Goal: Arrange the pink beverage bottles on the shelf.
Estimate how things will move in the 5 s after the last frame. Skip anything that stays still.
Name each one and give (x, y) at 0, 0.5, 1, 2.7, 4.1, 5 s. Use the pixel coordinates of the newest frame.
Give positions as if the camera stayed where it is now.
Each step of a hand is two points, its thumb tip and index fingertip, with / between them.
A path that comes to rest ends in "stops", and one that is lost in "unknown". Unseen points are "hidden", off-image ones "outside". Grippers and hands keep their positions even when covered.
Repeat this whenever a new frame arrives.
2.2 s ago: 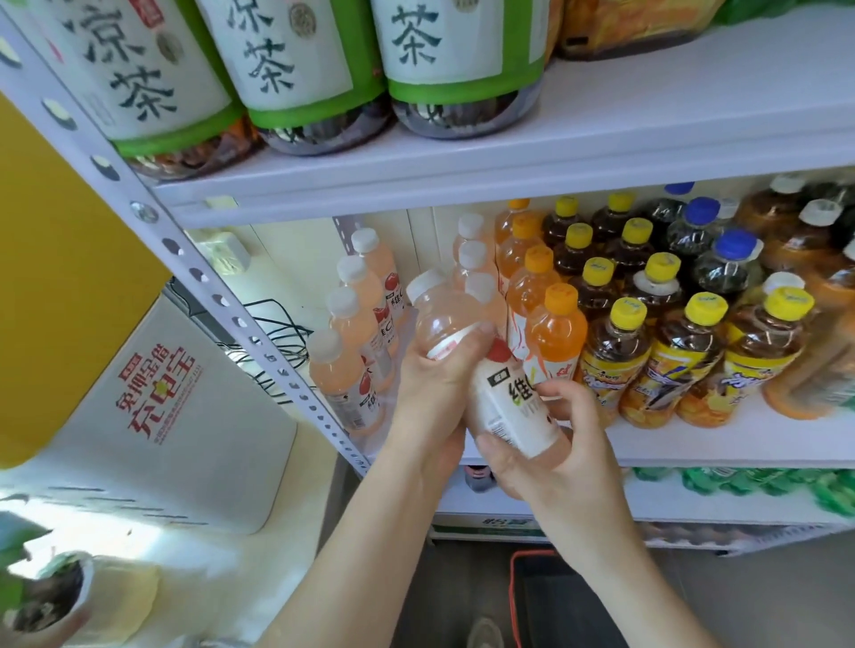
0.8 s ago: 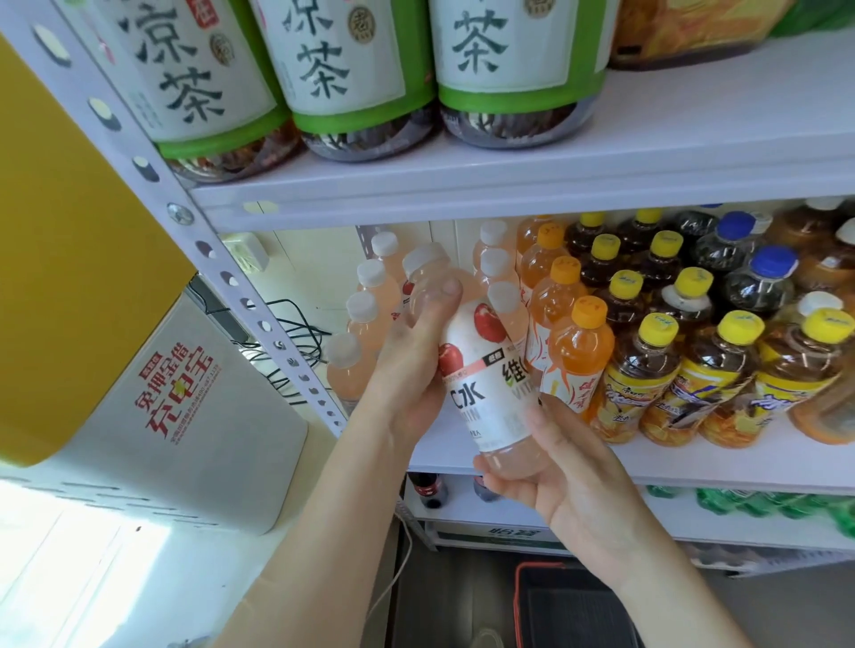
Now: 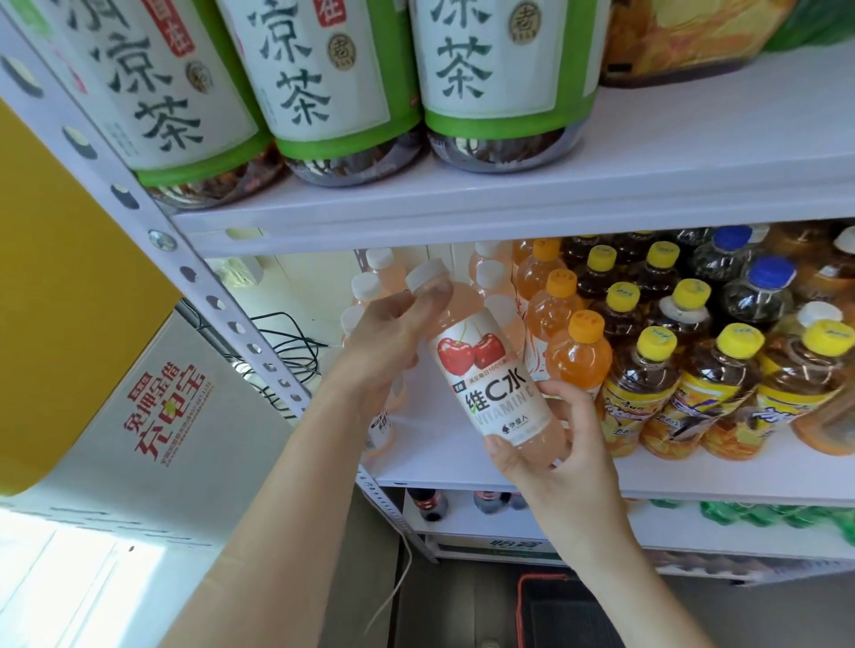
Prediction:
pink vitamin C water bottle: (486, 370) (472, 372) (447, 294) (403, 276) stops
pink vitamin C water bottle: (506, 326) (506, 326) (502, 344) (498, 435) (449, 429) (467, 413)
left hand: (444, 282)/(453, 304) (425, 285)/(416, 308) (438, 266)/(412, 258) (527, 474)/(504, 392) (442, 344)/(491, 343) (457, 319)/(468, 311)
right hand: (485, 445)/(530, 388) (469, 445)/(506, 387) (486, 379)/(489, 327) (541, 352)/(552, 306) (513, 432)/(461, 490) (531, 448)/(535, 396)

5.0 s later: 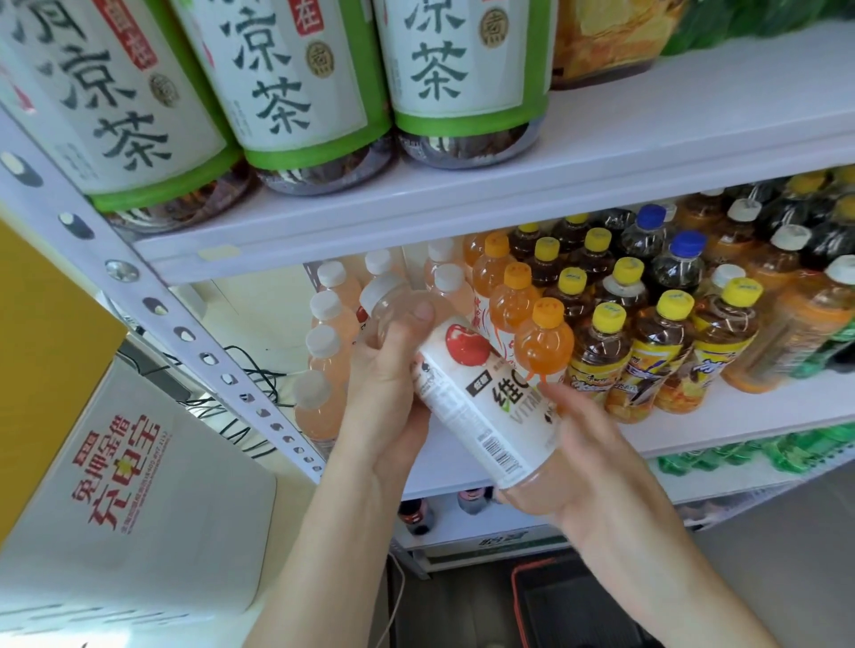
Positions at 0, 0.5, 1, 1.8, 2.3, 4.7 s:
pink vitamin C water bottle: (474, 398) (492, 398) (476, 398) (473, 407) (421, 334) (408, 323)
pink vitamin C water bottle: (453, 293) (453, 293) (453, 293) (453, 293) (453, 293) (607, 451)
left hand: (440, 315)/(446, 307) (454, 297)/(436, 301) (445, 319)/(419, 301) (415, 288)/(415, 310) (432, 294)/(404, 281) (528, 362)/(518, 360)
right hand: (529, 426)/(519, 380) (505, 492)/(527, 400) (533, 443)/(546, 389) (516, 473)/(510, 413) (491, 426)/(488, 385) (693, 498)/(605, 460)

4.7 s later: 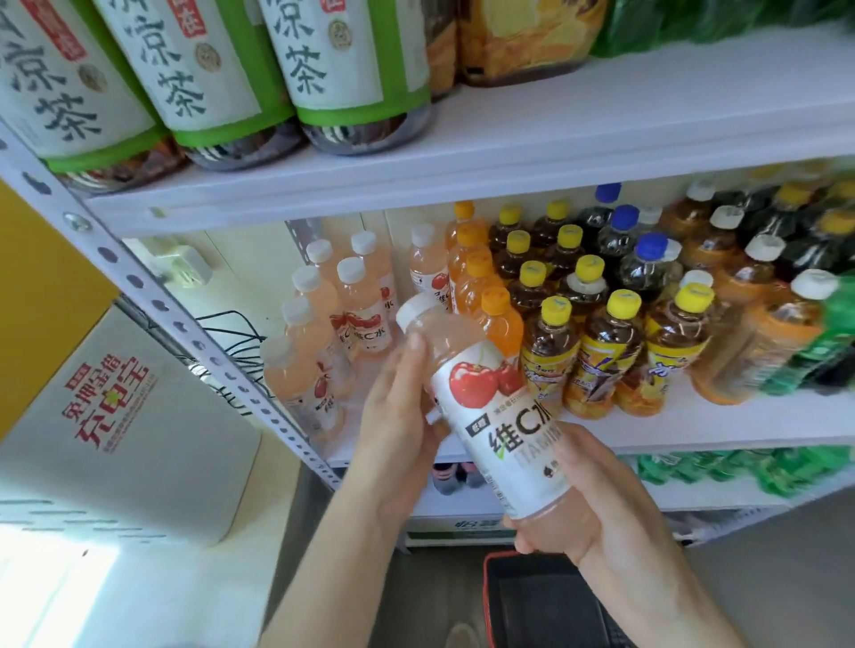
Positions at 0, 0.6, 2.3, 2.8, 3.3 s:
pink vitamin C water bottle: (497, 425) (583, 450) (528, 370) (512, 368) (481, 372)
left hand: (429, 336)/(448, 339) (570, 420)/(567, 412) (514, 322)/(524, 333) (476, 291)/(484, 309) (426, 268)/(428, 283)
right hand: (533, 465)/(501, 435) (617, 565)/(627, 452) (575, 402)/(563, 386) (569, 403)/(552, 372) (518, 421)/(521, 419)

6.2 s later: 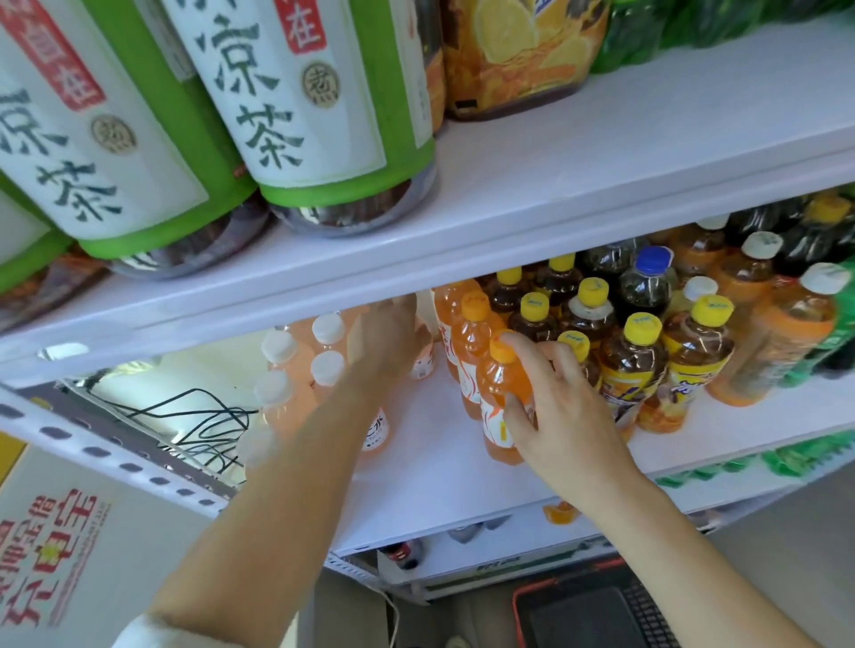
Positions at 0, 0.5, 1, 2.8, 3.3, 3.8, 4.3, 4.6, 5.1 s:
pink vitamin C water bottle: (415, 341) (492, 495) (604, 513) (419, 474) (410, 450) (395, 453) (364, 471) (357, 449) (352, 452)
left hand: (420, 323)/(405, 305) (384, 377)/(415, 390) (511, 390)/(503, 365) (363, 382)/(394, 368) (359, 361)/(350, 355) (359, 376)/(331, 347) (375, 468)/(368, 423) (312, 442)/(306, 388) (330, 426)/(326, 391)

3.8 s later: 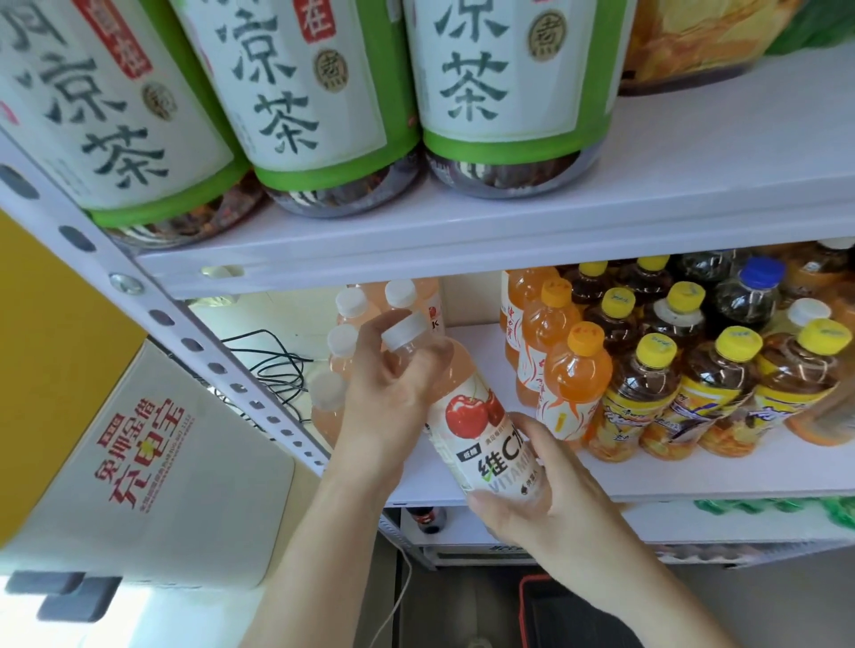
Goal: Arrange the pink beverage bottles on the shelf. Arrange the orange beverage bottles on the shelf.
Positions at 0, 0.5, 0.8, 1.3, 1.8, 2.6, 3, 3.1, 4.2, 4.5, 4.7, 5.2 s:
pink vitamin C water bottle: (470, 421) (431, 433) (421, 412) (410, 414) (385, 391) (420, 431) stops
orange soda bottle: (573, 383) (573, 383) (573, 383) (573, 383) (573, 383) (646, 498) (837, 520) outside (806, 525) (812, 555) (819, 558) (802, 544)
left hand: (446, 342)/(417, 310) (442, 432)/(441, 388) (382, 397)/(383, 345) (394, 386)/(394, 352) (441, 398)/(447, 375) (677, 369)/(646, 392) (673, 327)/(710, 375) (661, 330)/(709, 374) (644, 374)/(681, 399) (642, 380)/(643, 409) (624, 379)/(678, 415) (690, 409)/(657, 395)
right hand: (535, 521)/(542, 431) (410, 478)/(424, 419) (393, 440)/(417, 395) (390, 443)/(400, 403) (570, 417)/(563, 387) (655, 585)/(609, 478) outside outside unknown

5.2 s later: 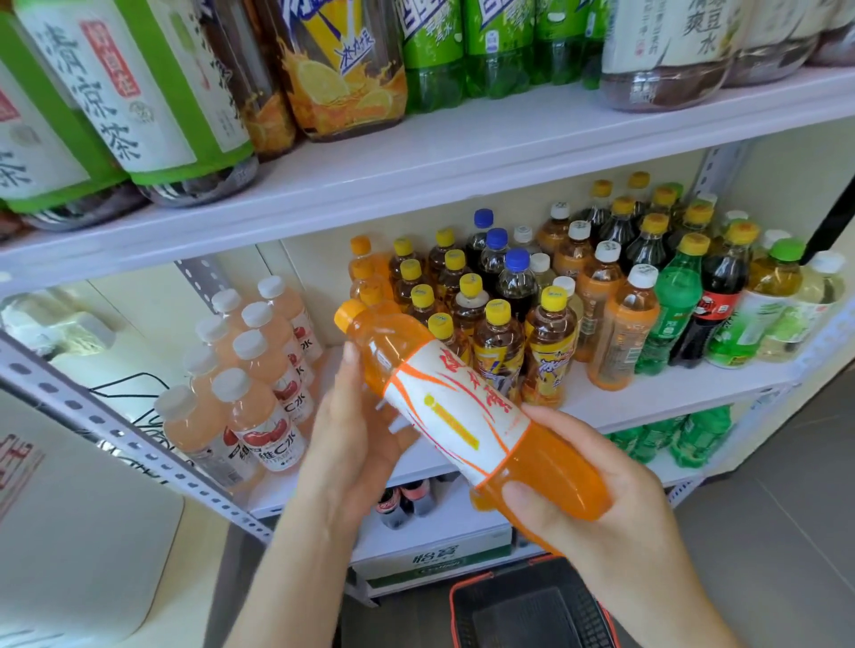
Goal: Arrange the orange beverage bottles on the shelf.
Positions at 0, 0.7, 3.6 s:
orange soda bottle: (468, 421) (434, 447) (320, 310)
orange soda bottle: (377, 299) (377, 299) (364, 353)
left hand: (369, 337)/(409, 349) (415, 400)/(453, 381) (304, 281)/(303, 276)
right hand: (509, 505)/(516, 408) (515, 494)/(464, 471) (354, 324)/(369, 304)

